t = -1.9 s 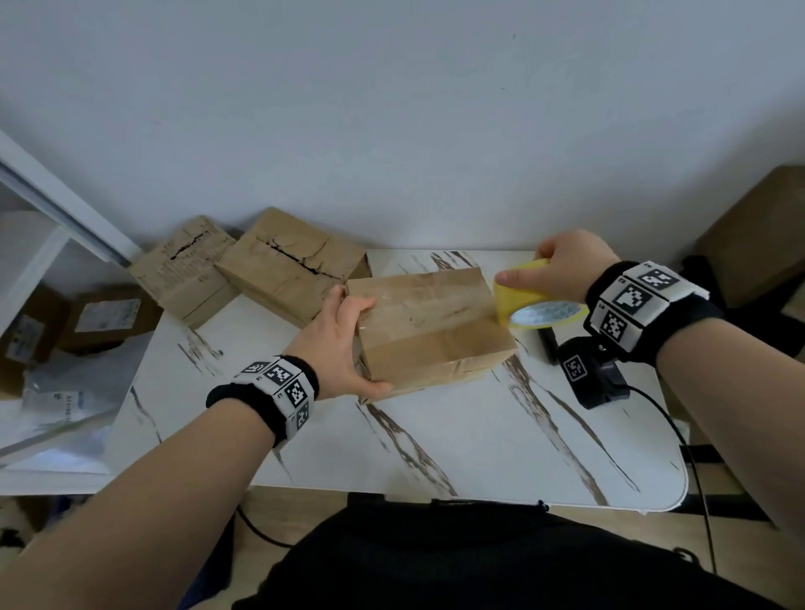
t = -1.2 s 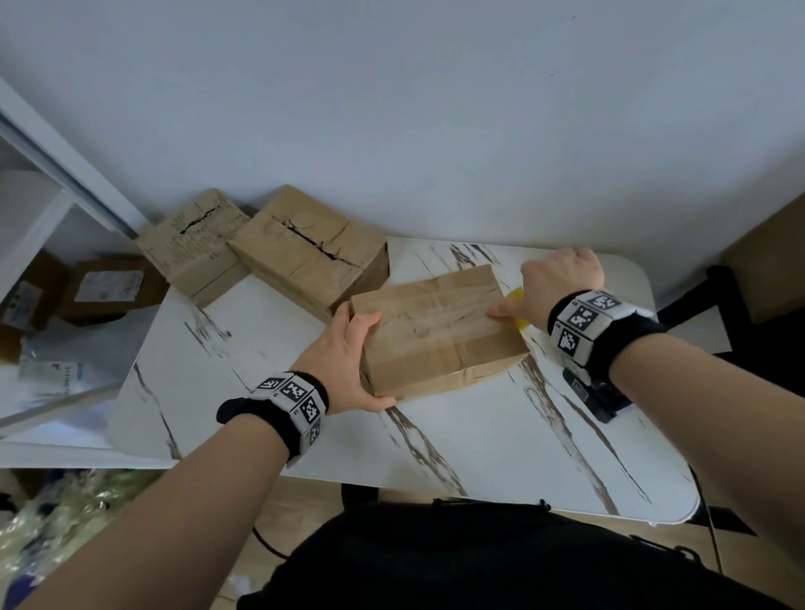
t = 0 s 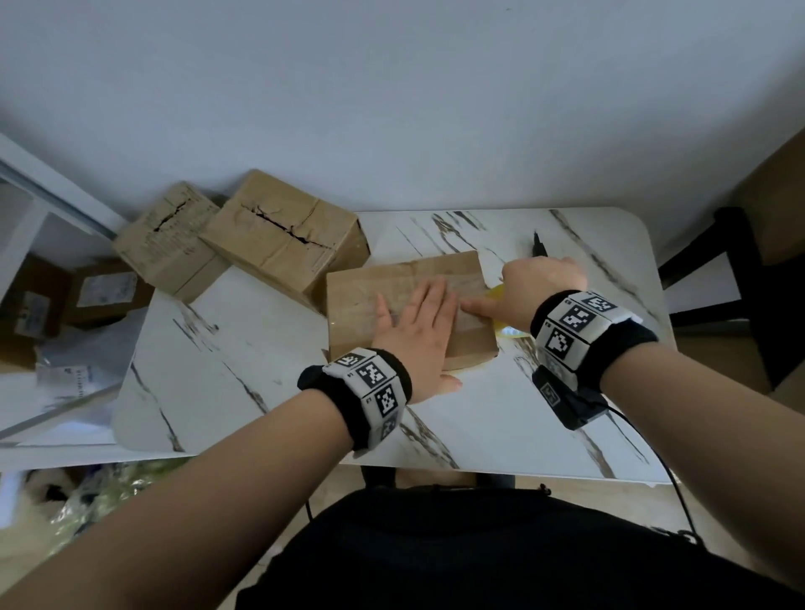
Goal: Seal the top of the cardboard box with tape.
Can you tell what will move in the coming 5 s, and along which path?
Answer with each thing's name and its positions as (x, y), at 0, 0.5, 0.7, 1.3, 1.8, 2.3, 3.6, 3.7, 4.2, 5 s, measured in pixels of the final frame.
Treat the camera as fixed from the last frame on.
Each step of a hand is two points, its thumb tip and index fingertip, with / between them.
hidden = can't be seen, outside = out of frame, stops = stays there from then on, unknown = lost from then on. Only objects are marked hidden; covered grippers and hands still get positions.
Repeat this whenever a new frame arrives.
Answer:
cardboard box with shipping label: (409, 308) (405, 302) (408, 301) (444, 271) (410, 278) (384, 283) (400, 294) (392, 294) (365, 303) (417, 312)
yellow tape roll: (513, 314) (530, 312) (537, 310) (564, 244) (537, 210) (486, 250) (476, 263) (475, 258) (450, 257) (521, 272)
left hand: (464, 375)/(450, 287) (476, 373)/(480, 258) (474, 366)/(490, 264) (467, 320)/(450, 206) (414, 320)/(391, 210) (387, 336)/(345, 224) (419, 339)/(403, 234) (406, 337)/(389, 237) (352, 356)/(323, 248) (398, 375)/(372, 271)
right hand: (462, 296)/(513, 301) (495, 278)/(517, 288) (511, 279)/(537, 293) (514, 209)/(550, 213) (494, 186)/(541, 184) (432, 228)/(480, 224) (453, 249)/(481, 247) (440, 213)/(478, 224) (422, 236)/(456, 239) (469, 248)/(519, 248)

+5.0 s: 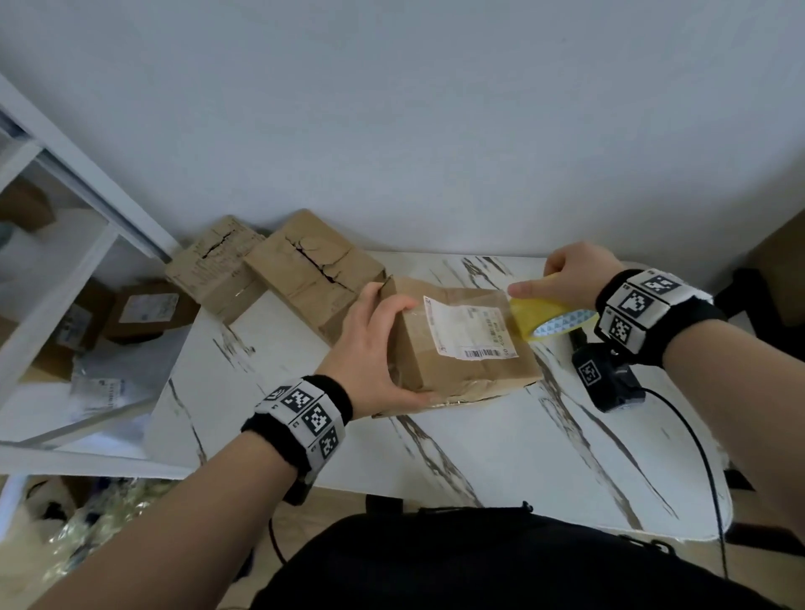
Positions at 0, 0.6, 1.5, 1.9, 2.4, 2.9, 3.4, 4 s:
cardboard box with shipping label: (455, 343) (438, 360) (429, 361) (432, 360) (420, 361) (437, 343) (476, 305) (432, 307)
yellow tape roll: (551, 313) (527, 309) (527, 332) (526, 336) (526, 358) (556, 327) (571, 254) (521, 256)
left hand: (434, 401)/(416, 303) (399, 430)/(371, 336) (393, 438)/(366, 353) (433, 427)/(398, 342) (504, 415)/(480, 306) (516, 401)/(502, 300) (517, 346)/(489, 246) (437, 349)/(397, 238)
right hand: (504, 288)/(549, 291) (495, 274)/(526, 267) (477, 317)/(527, 308) (479, 319)/(527, 313) (482, 332)/(528, 342) (533, 269)/(554, 297) (549, 191)/(595, 220) (485, 217)/(523, 231)

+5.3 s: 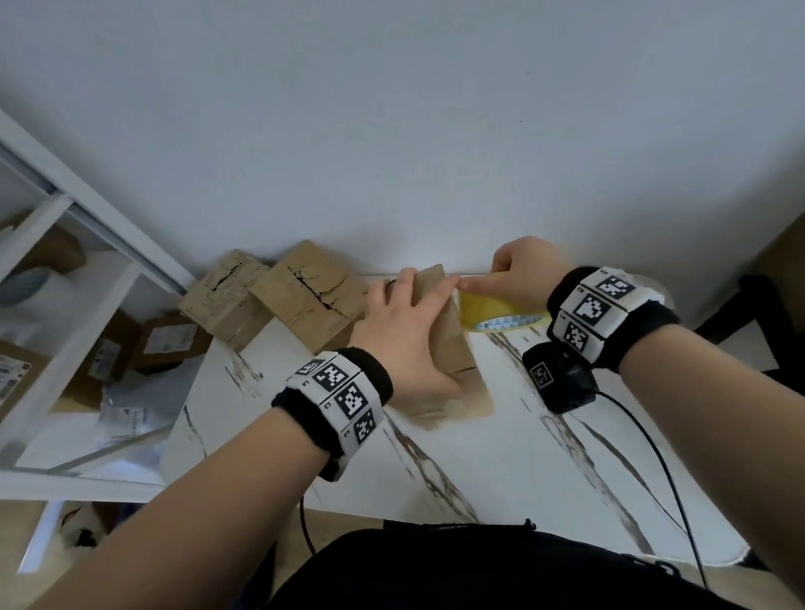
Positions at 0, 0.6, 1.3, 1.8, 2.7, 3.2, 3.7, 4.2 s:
cardboard box with shipping label: (430, 346) (460, 353) (429, 368) (430, 371) (439, 370) stops
yellow tape roll: (502, 306) (503, 300) (476, 325) (514, 338) (536, 321) (538, 310) (529, 332) (558, 363)
left hand: (463, 394)/(451, 275) (449, 401)/(433, 279) (391, 434)/(361, 323) (383, 436)/(362, 329) (401, 425)/(365, 332) (423, 433)/(400, 340) (446, 418)/(411, 332) (445, 420)/(414, 335)
right hand: (455, 278)/(501, 285) (480, 248)/(521, 273) (455, 291)/(490, 305) (455, 326)/(514, 319) (459, 326)/(506, 322) (462, 319)/(468, 318) (487, 299)/(530, 300) (507, 340)/(561, 348)

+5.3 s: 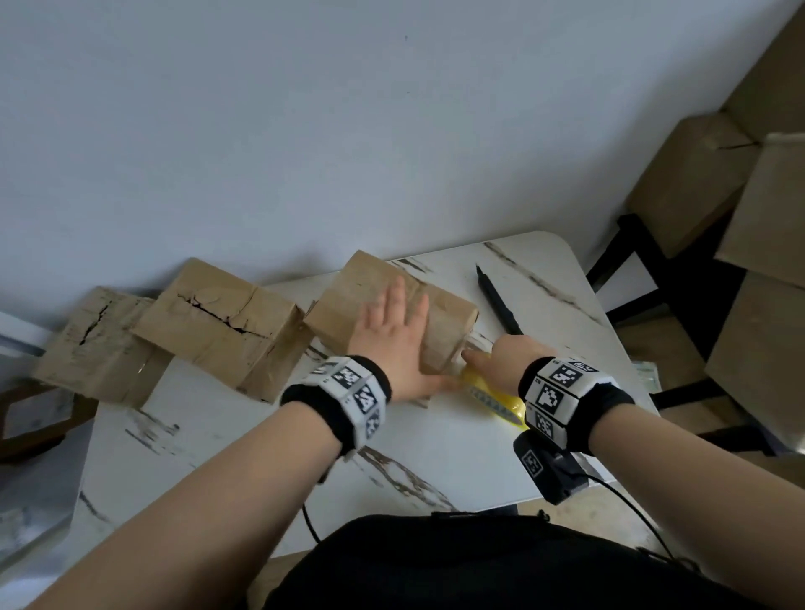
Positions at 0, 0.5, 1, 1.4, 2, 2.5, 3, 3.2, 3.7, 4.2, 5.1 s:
cardboard box with shipping label: (391, 312) (389, 298) (390, 295) (386, 301) (386, 301) (386, 301) (386, 301) (386, 301) (386, 301) (386, 301) (412, 297)
yellow tape roll: (496, 395) (477, 400) (445, 401) (448, 404) (412, 417) (426, 412) (428, 411) (426, 413) (423, 419) (388, 435) (349, 410)
black utility knife: (498, 303) (498, 303) (498, 303) (519, 313) (498, 320) (446, 336) (471, 367) (467, 371) (511, 364) (469, 389) (469, 389)
left hand: (458, 385)/(419, 289) (434, 357)/(424, 291) (392, 350)/(393, 329) (427, 362)/(403, 365) (399, 356)/(402, 363) (404, 365)/(407, 369) (400, 366)/(402, 371) (398, 367)/(401, 372) (400, 368)/(401, 374) (371, 383)/(373, 386) (339, 357)/(340, 364)
right hand: (464, 350)/(501, 373) (453, 352)/(475, 389) (473, 330)/(483, 339) (512, 338)/(499, 320) (477, 316)/(467, 323) (449, 327)/(460, 335) (468, 347)/(454, 343) (462, 346)/(455, 346) (506, 352)/(499, 348) (474, 362)/(474, 336) (398, 357)/(418, 294)

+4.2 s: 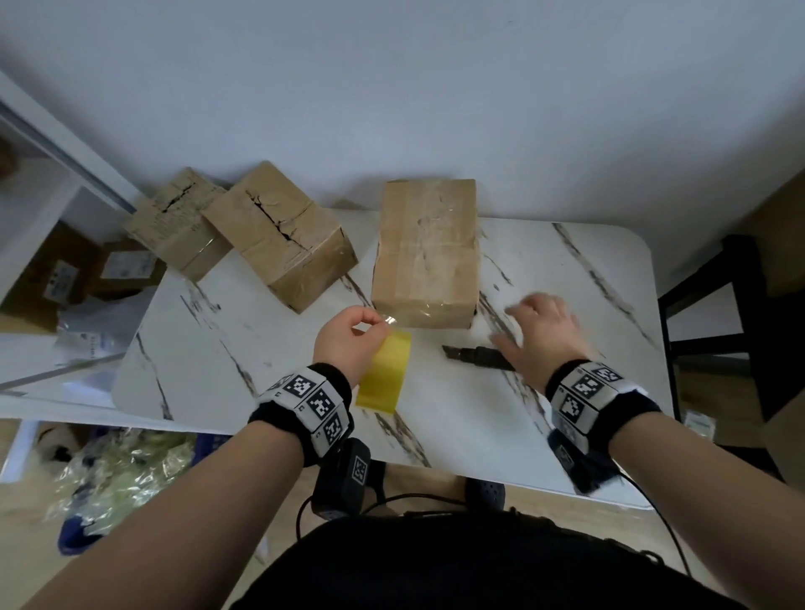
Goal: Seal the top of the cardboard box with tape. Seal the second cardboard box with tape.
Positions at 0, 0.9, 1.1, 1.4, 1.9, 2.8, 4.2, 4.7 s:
cardboard box with shipping label: (426, 253) (453, 253) (454, 258) (468, 238) stops
yellow tape roll: (384, 371) (355, 336) (355, 332) (367, 327) (403, 306) (362, 309) (402, 330) (409, 323)
larger cracked cardboard box: (279, 235) (279, 235) (279, 235) (279, 235) (279, 235) (279, 235) (282, 251) (284, 251)
left hand: (384, 319)/(385, 322) (362, 285)/(360, 291) (358, 282)/(356, 287) (369, 280)/(368, 284) (412, 255)/(415, 257) (282, 221)/(284, 208) (311, 306)/(288, 257) (381, 389)/(402, 357)
right hand: (491, 335)/(503, 311) (416, 303)/(458, 250) (430, 311)/(444, 249) (499, 283)/(473, 230) (420, 269)/(421, 268) (367, 253)/(369, 257) (427, 357)/(445, 311) (460, 326)/(466, 297)

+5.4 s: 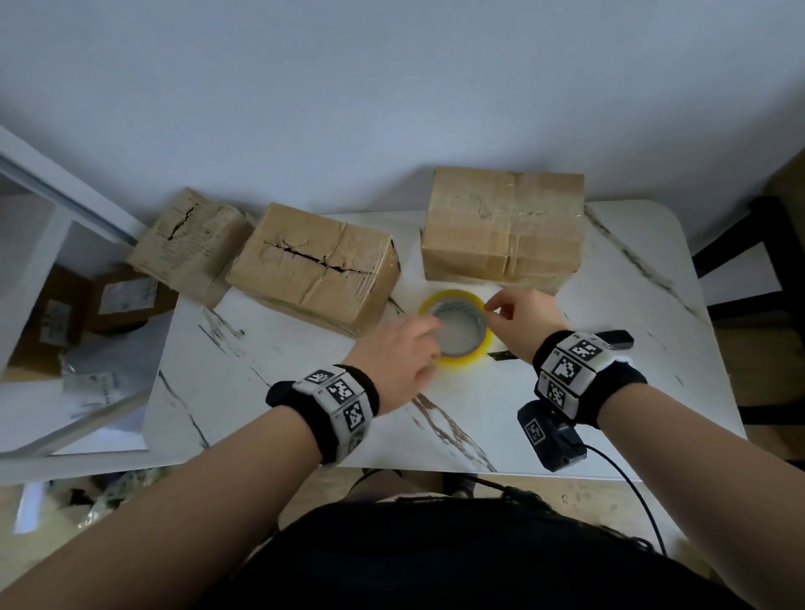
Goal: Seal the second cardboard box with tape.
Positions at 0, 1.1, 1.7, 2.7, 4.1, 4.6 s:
yellow tape roll: (455, 328) (428, 317) (428, 317) (436, 329) (470, 333) (465, 331)
larger cracked cardboard box: (316, 269) (293, 292) (292, 295) (292, 300) stops
left hand: (438, 362)/(441, 347) (291, 323)/(288, 282) (288, 306)/(289, 304) (359, 313)/(352, 264) (469, 281)/(473, 264) (449, 254)/(438, 238)
right hand: (490, 309)/(486, 308) (309, 316)/(330, 278) (324, 301)/(340, 277) (439, 292)/(487, 285) (488, 324)/(498, 300) (430, 310)/(481, 257)

